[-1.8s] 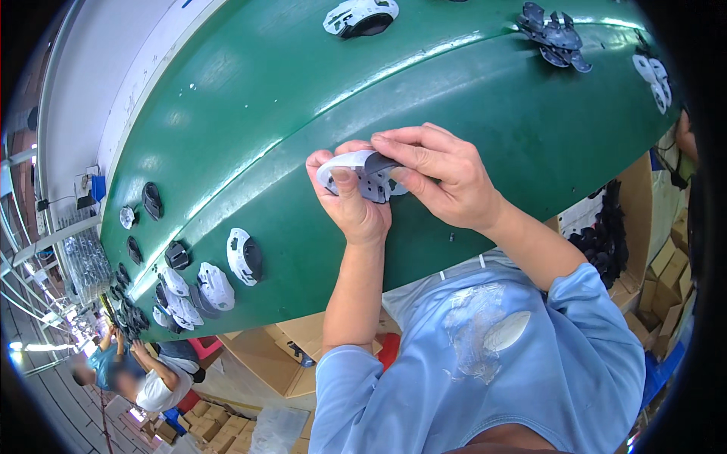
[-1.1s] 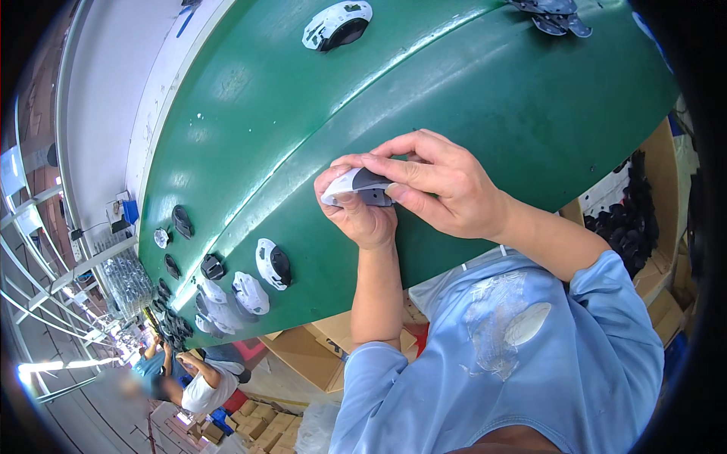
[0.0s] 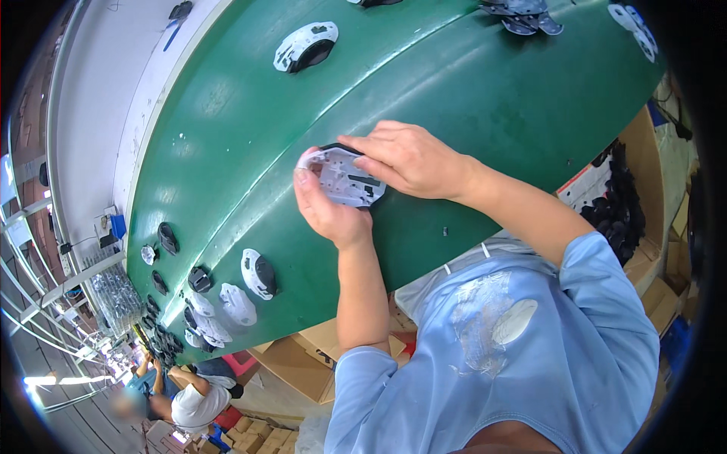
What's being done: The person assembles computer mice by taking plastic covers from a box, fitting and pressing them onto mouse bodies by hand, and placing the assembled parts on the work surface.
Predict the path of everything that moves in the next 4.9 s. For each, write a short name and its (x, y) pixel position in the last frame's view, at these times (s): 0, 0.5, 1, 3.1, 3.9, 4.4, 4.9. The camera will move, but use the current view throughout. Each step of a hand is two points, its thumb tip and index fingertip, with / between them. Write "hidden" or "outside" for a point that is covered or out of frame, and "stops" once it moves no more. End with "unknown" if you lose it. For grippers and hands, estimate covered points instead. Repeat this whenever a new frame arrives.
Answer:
white mouse body shell: (342, 177) (337, 177) (335, 150) (364, 166) (367, 179) (351, 197) (358, 222)
black curved side panel: (341, 148) (342, 151) (354, 167) (357, 130) (381, 153) (365, 173) (383, 205)
black mouse top cover: hidden hidden hidden (357, 163) (359, 186) (344, 203) (346, 230)
left hand: (298, 172)/(312, 146) (288, 178)/(302, 150) (315, 150)/(320, 117) (300, 177)/(343, 113) (348, 193)/(350, 150) (338, 213)/(341, 185) (353, 238)/(348, 224)
right hand: (361, 162)/(348, 139) (361, 167)/(350, 147) (421, 149)/(404, 131) (409, 172)/(385, 121) (391, 194)/(377, 157) (368, 215)/(350, 181) (379, 243)/(368, 206)

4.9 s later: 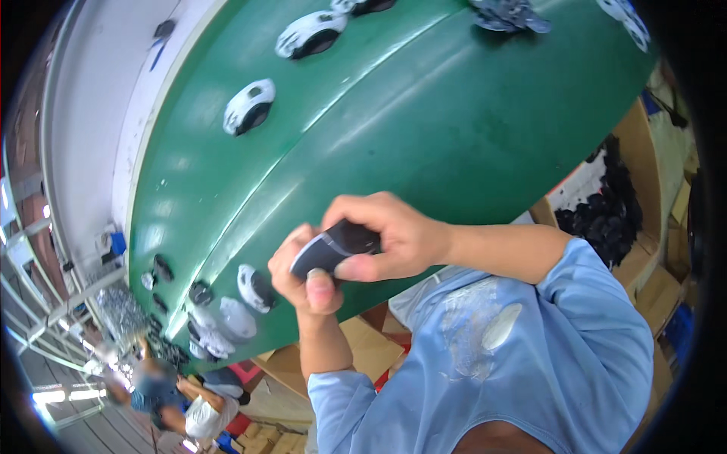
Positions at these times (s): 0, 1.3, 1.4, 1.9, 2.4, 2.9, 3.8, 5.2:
white mouse body shell: (333, 250) (195, 223) (210, 199) (198, 190) stops
white mouse body shell: (249, 107) (249, 107) (249, 107) (248, 98) (377, 163) (351, 181) (322, 184) (331, 169)
black curved side panel: hidden hidden hidden hidden hidden (536, 141) (361, 166) hidden
black mouse top cover: (321, 257) (192, 222) (210, 198) (198, 190) stops
left hand: (321, 274)/(325, 250) (160, 245)/(176, 219) (174, 188)/(188, 175) (233, 117)/(209, 105) (331, 179)/(316, 178) (315, 158)/(344, 128) (309, 178)/(327, 153) (326, 141)/(306, 126)
right hand: (349, 272)/(341, 236) (210, 248)/(206, 195) (266, 219)/(249, 160) (636, 136)/(630, 129) (584, 143)/(587, 150) (574, 164)/(547, 125) (372, 181)/(358, 154) (497, 40)/(489, 18)

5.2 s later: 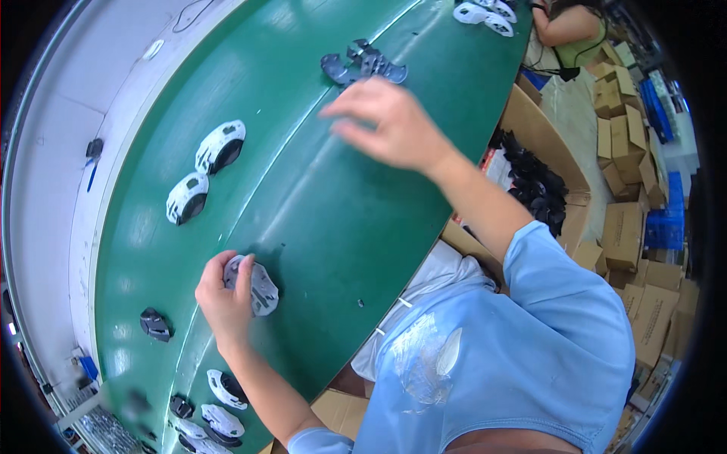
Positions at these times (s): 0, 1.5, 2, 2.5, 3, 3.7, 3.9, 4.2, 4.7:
white mouse body shell: (252, 285) (263, 277) (266, 278) (266, 284) (255, 297) (168, 282) stops
white mouse body shell: (187, 197) (187, 197) (187, 197) (187, 197) (187, 197) (181, 207) (172, 217) (213, 230) (250, 239)
black curved side panel: hidden hidden (256, 251) (258, 261) (258, 278) hidden hidden hidden hidden
black mouse top cover: (337, 69) (276, 266) (264, 277) (264, 284) (251, 303) (168, 282) stops
left hand: (244, 262)/(225, 253) (274, 313)/(237, 244) (217, 302)/(228, 246) (219, 310)/(225, 257) (228, 314)/(229, 297) (182, 215)/(158, 201) (179, 226)/(152, 223) (219, 241)/(193, 246) (244, 248)/(238, 223)
right hand: (344, 134)/(332, 118) (292, 279)/(262, 255) (298, 275)/(275, 250) (298, 303)/(274, 257) (260, 320)/(237, 280) (504, 190)/(505, 180) (504, 211)/(506, 199) (514, 209)/(516, 207) (527, 121)/(519, 116)

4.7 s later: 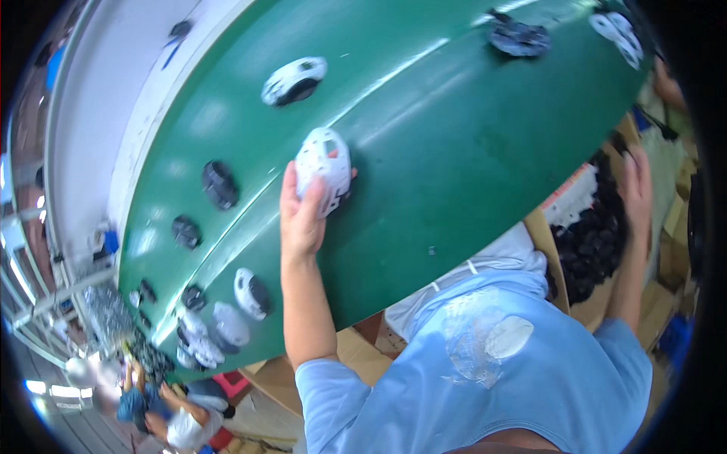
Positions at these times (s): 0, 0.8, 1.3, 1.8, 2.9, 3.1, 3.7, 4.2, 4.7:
white mouse body shell: (323, 170) (342, 194) (333, 200) (342, 187) (326, 190) (328, 178) (340, 169) (370, 165) (382, 180)
black curved side panel: (619, 144) (366, 170) (348, 203) (360, 171) (332, 166) (344, 156) (329, 187) (364, 185) (369, 189)
black curved side panel: hidden hidden hidden hidden hidden hidden hidden (584, 195) (601, 139)
left hand: (312, 177)/(311, 149) (289, 193)/(323, 153) (277, 206)/(320, 173) (307, 191)/(316, 176) (293, 182)/(298, 166) (296, 175)/(295, 162) (310, 146)/(341, 123) (352, 139)/(375, 119) (373, 159)/(389, 140)
right hand: (623, 158)/(617, 149) (392, 164)/(379, 135) (379, 199)/(351, 185) (371, 188)/(355, 161) (355, 177)/(353, 165) (359, 164)/(344, 148) (573, 198)/(576, 192) (590, 209)/(593, 204) (603, 144)/(602, 139)

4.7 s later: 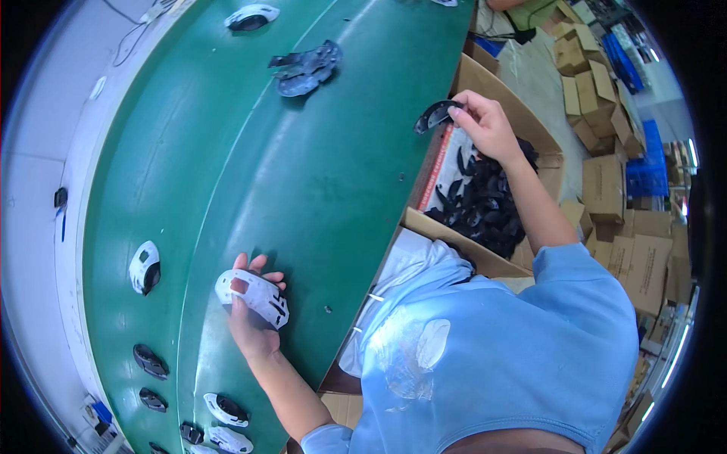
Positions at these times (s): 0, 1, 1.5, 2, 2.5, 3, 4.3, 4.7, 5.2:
white mouse body shell: (252, 297) (255, 286) (252, 287) (251, 291) (244, 299) (258, 284) (176, 210) stops
white mouse body shell: (144, 268) (144, 268) (144, 268) (144, 268) (144, 268) (144, 268) (147, 301) (160, 285) (236, 281)
black curved side panel: (243, 313) (253, 314) (244, 307) (233, 298) (222, 289) (240, 275) hidden hidden hidden
black curved side panel: (437, 115) (414, 96) (414, 96) (414, 96) (414, 96) (414, 96) (414, 96) (428, 90) (331, 160)
black mouse top cover: (302, 82) (294, 92) (250, 297) (242, 299) (235, 310) (252, 294) (176, 210) stops
left hand: (230, 292)/(243, 254) (205, 323)/(224, 253) (230, 343)/(210, 270) (236, 332)/(206, 280) (204, 337)/(195, 284) (234, 306)/(219, 280) (155, 298)/(136, 291) (169, 280)/(149, 293) (253, 287)/(200, 276)
right hand: (446, 114)/(444, 108) (300, 105)/(289, 89) (258, 307)/(223, 292) (263, 312)/(223, 302) (257, 301)/(240, 283) (264, 310)/(237, 270) (460, 99)/(463, 86) (431, 89)/(422, 78) (337, 157)/(327, 115)

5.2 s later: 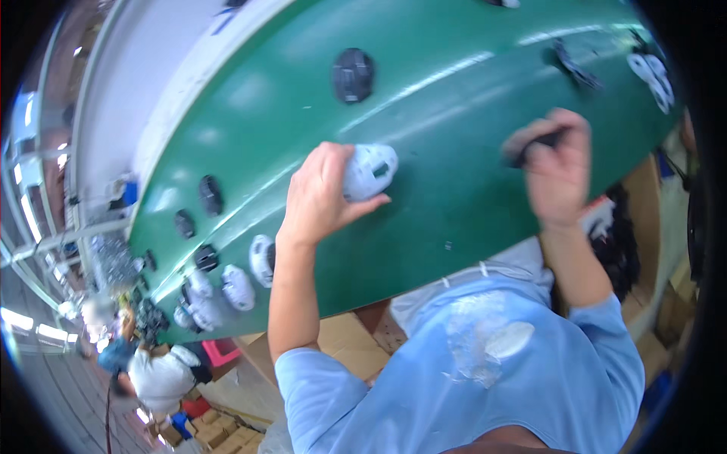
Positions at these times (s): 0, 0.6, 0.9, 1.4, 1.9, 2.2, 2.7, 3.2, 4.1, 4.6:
white mouse body shell: (367, 173) (408, 177) (396, 202) (418, 207) (406, 214) (398, 217) (392, 209) (401, 200) (370, 164) (383, 139)
black curved side panel: (534, 146) (446, 141) (431, 174) (429, 131) (420, 202) (403, 208) (402, 198) (413, 169) (388, 144) hidden
black mouse top cover: (576, 67) (576, 67) (576, 67) (576, 67) (576, 67) (576, 67) (576, 67) (576, 67) (576, 67) (536, 65)
left hand: (375, 189)/(339, 144) (384, 190)/(389, 156) (365, 168)/(393, 157) (436, 204)/(401, 173) (415, 204)/(405, 184) (404, 210)/(399, 191) (404, 202)/(400, 189) (383, 184)/(389, 164) (365, 136)/(367, 132) (404, 150)/(379, 128)
right hand: (535, 148)/(550, 111) (472, 138)/(475, 129) (445, 159)/(442, 144) (461, 128)/(459, 119) (426, 183)/(423, 177) (428, 212)/(408, 194) (428, 217)/(412, 194) (416, 180)/(415, 166) (489, 115)/(488, 98) (560, 72)/(552, 68)

